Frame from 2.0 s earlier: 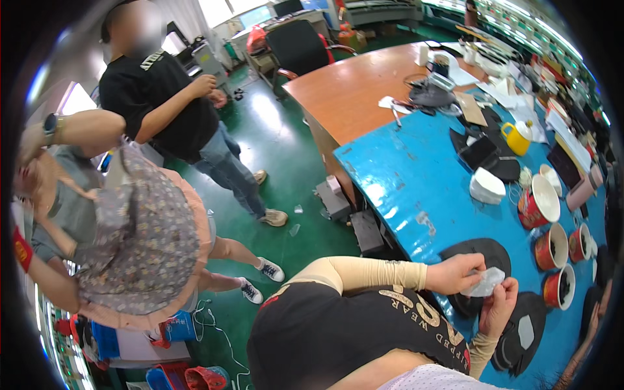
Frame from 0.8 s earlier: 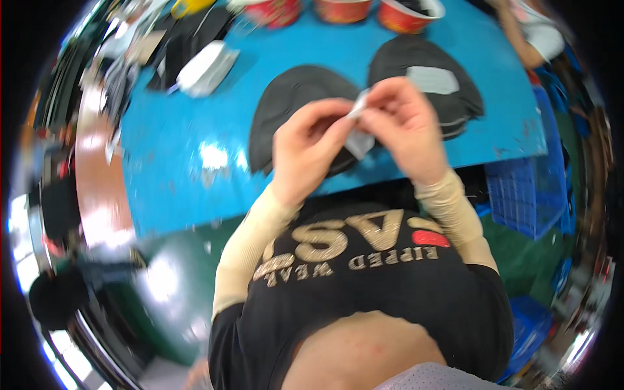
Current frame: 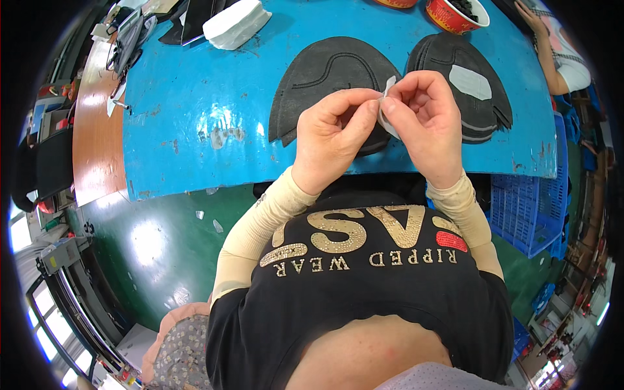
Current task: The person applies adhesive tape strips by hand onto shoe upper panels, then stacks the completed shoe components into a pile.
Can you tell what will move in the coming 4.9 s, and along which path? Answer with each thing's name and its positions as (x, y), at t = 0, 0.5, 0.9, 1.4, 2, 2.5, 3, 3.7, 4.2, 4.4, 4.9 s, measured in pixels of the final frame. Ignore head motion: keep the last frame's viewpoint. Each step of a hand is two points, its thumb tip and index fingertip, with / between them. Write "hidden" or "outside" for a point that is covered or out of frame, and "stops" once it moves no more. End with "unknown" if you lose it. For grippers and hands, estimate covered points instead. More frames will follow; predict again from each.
white adhesive tape strip: (388, 107) (386, 107) (380, 108) (375, 105) (376, 108) (370, 105) (389, 92) (356, 104) (372, 141) (357, 123) (354, 96)
clear backing film: hidden hidden hidden hidden hidden hidden (337, 90) (325, 171) hidden hidden hidden
left hand: (374, 107)/(377, 98) (377, 113)/(379, 102) (372, 100)/(375, 99) (363, 96)/(370, 96) (368, 102)/(374, 100) (362, 102)/(366, 102) (303, 89)/(309, 93) (317, 79)/(364, 103) (345, 152)/(342, 147) (334, 123)/(324, 130) (337, 89)/(320, 93)
right hand: (389, 102)/(398, 87) (392, 98)/(394, 87) (385, 105)/(389, 88) (378, 113)/(385, 94) (382, 108)/(387, 93) (391, 96)/(389, 86) (425, 93)/(417, 76) (415, 139)/(393, 125) (398, 126)/(397, 122) (380, 112)/(385, 105) (379, 89)/(385, 88)

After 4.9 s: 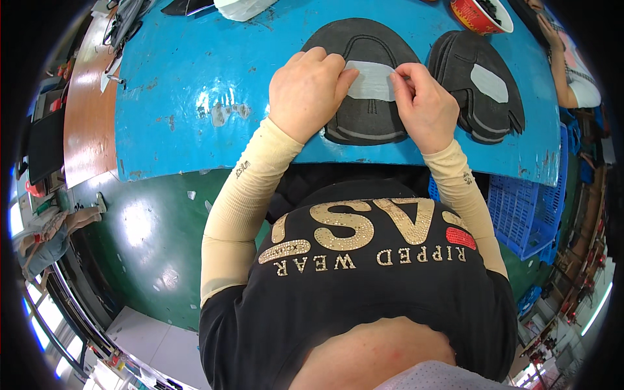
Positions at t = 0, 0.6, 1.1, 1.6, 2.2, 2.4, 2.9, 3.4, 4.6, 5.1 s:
white adhesive tape strip: (370, 81) (361, 87) (367, 81) (406, 88) (495, 86) stops
black shoe upper panel: (365, 72) (365, 72) (363, 74) (402, 59) (484, 80) stops
white adhesive tape strip: hidden hidden hidden hidden hidden hidden hidden hidden (384, 92) (371, 90)
left hand: (352, 72)/(333, 74) (339, 116)/(338, 76) (326, 104)/(308, 66) (306, 120)/(276, 87) outside unknown
right hand: (396, 77)/(402, 76) (364, 136)/(389, 73) (404, 63)/(428, 47) (466, 69)/(475, 56) (495, 64)/(505, 52) (425, 61)/(431, 53) (407, 77)/(409, 68) (411, 74)/(411, 67) (391, 90)/(408, 72) (393, 85)/(401, 72)

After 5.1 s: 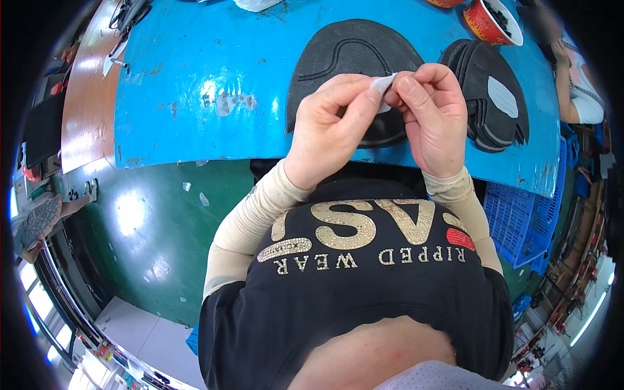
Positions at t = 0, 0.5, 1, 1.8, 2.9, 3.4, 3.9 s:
white adhesive tape strip: (383, 90) (384, 93) (380, 83) (381, 78) (367, 86) (370, 84) (366, 87)
left hand: (382, 102)/(387, 86) (384, 102)/(386, 88) (354, 81)/(362, 78) (325, 63)/(347, 56) (344, 86)/(338, 72) (365, 139)/(357, 78) (357, 169)/(359, 101)
right hand: (407, 88)/(415, 75) (393, 90)/(401, 76) (418, 86)/(405, 71) (394, 106)/(395, 75) (390, 87)/(398, 70) (410, 110)/(395, 83) (420, 127)/(405, 102)

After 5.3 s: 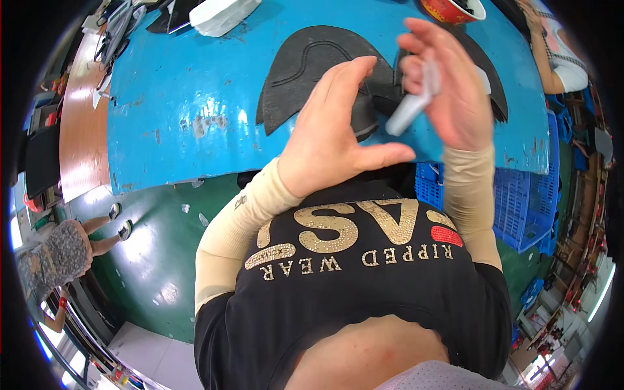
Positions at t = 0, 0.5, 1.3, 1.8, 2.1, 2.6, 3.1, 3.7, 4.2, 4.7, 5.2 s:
white adhesive tape strip: (414, 100) (328, 90) (354, 92) (359, 98) (352, 93) (347, 86) (353, 75) (353, 84) (346, 85) (350, 77) (385, 45)
left hand: (389, 137)/(373, 65) (310, 97)/(310, 88) (356, 115)/(348, 86) (352, 108)/(352, 88) (347, 99)/(351, 81) (343, 100)/(344, 72) (345, 92)/(348, 81) (339, 83)/(345, 87) (326, 78)/(337, 78) (324, 83)/(332, 80) (280, 99)/(291, 90)
right hand: (450, 45)/(415, 24) (377, 61)/(365, 50) (361, 85)/(374, 67) (364, 88)/(374, 75) (368, 82)/(370, 71) (360, 83)/(368, 71) (363, 81)/(365, 67) (363, 85)/(369, 74) (369, 90)/(374, 73) (373, 84)/(373, 77) (406, 75)/(403, 68)

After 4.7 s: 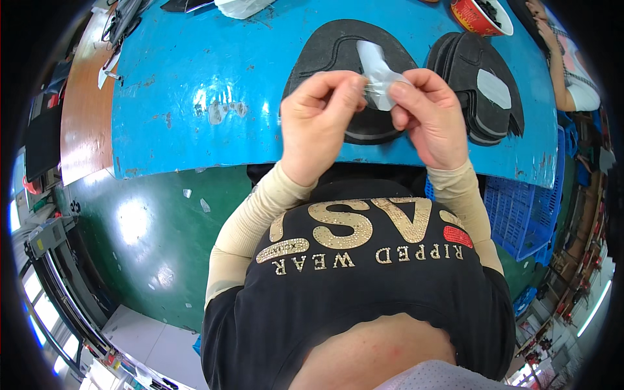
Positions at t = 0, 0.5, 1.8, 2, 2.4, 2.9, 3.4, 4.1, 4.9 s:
white adhesive tape strip: (378, 76) (418, 49) (361, 80) (361, 77) (361, 76) (366, 79) (354, 81) (489, 87) (496, 92)
black shoe upper panel: (349, 60) (349, 60) (349, 60) (349, 60) (349, 60) (349, 60) (349, 72) (481, 79) (487, 85)
left hand: (352, 79)/(359, 76) (306, 92)/(319, 83) (343, 74)/(328, 70) (365, 103)/(367, 74) (323, 115)/(324, 88) (343, 111)/(344, 85) (348, 123)/(353, 98) outside outside
right hand: (401, 86)/(400, 79) (435, 81)/(433, 74) (396, 84)/(396, 77) (375, 102)/(385, 56) (338, 143)/(351, 72) (390, 80)/(411, 51) (387, 69)/(399, 52) (524, 79)/(526, 72) (447, 110)/(451, 104)

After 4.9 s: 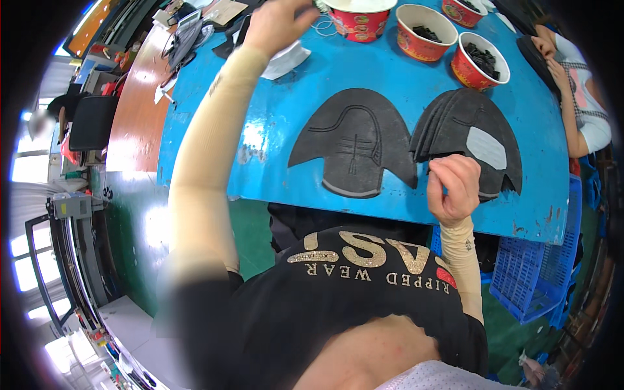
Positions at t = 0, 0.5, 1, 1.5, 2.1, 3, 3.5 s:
white adhesive tape strip: hidden (287, 54) (350, 174) (365, 142) (372, 149) (371, 151) (371, 156)
left hand: (316, 15)/(308, 6) (283, 43)/(280, 41) (351, 153)/(350, 148) (371, 170)/(367, 142) (365, 154)/(369, 146) stops
right hand: (434, 169)/(434, 163) (423, 170)/(420, 167) (371, 141)/(375, 125) (381, 141)/(396, 131) (382, 148)/(388, 138) (378, 148)/(386, 139) (376, 149)/(384, 143)

